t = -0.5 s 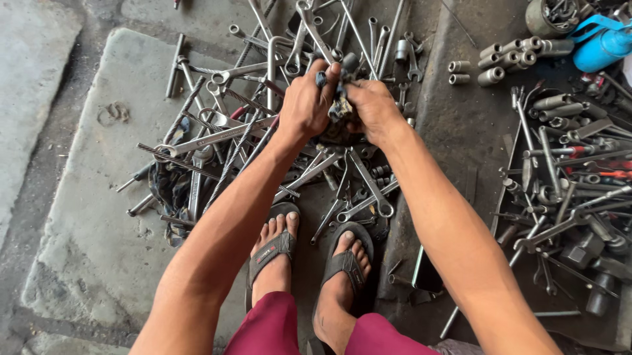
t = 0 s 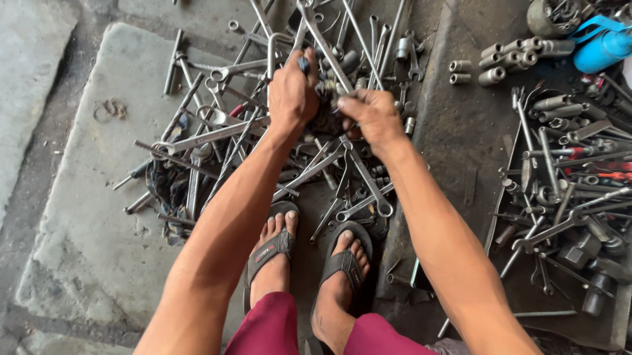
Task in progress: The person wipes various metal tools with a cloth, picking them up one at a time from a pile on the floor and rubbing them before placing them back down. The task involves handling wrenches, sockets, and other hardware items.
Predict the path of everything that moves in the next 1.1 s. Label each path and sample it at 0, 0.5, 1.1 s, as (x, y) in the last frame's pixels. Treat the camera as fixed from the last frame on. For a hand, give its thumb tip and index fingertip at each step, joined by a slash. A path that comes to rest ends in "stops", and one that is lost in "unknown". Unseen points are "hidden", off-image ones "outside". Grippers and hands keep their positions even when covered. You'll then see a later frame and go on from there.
dark greasy cloth: (328, 110) (319, 73) (342, 76)
blue-handled screwdriver: (304, 65) (269, 55) (299, 60)
slim metal tool: (336, 107) (321, 91) (347, 89)
left hand: (310, 50)/(307, 66) (276, 37)/(276, 61) (309, 40)/(306, 59)
right hand: (342, 106)/(341, 108) (331, 99)/(330, 102) (344, 91)/(349, 76)

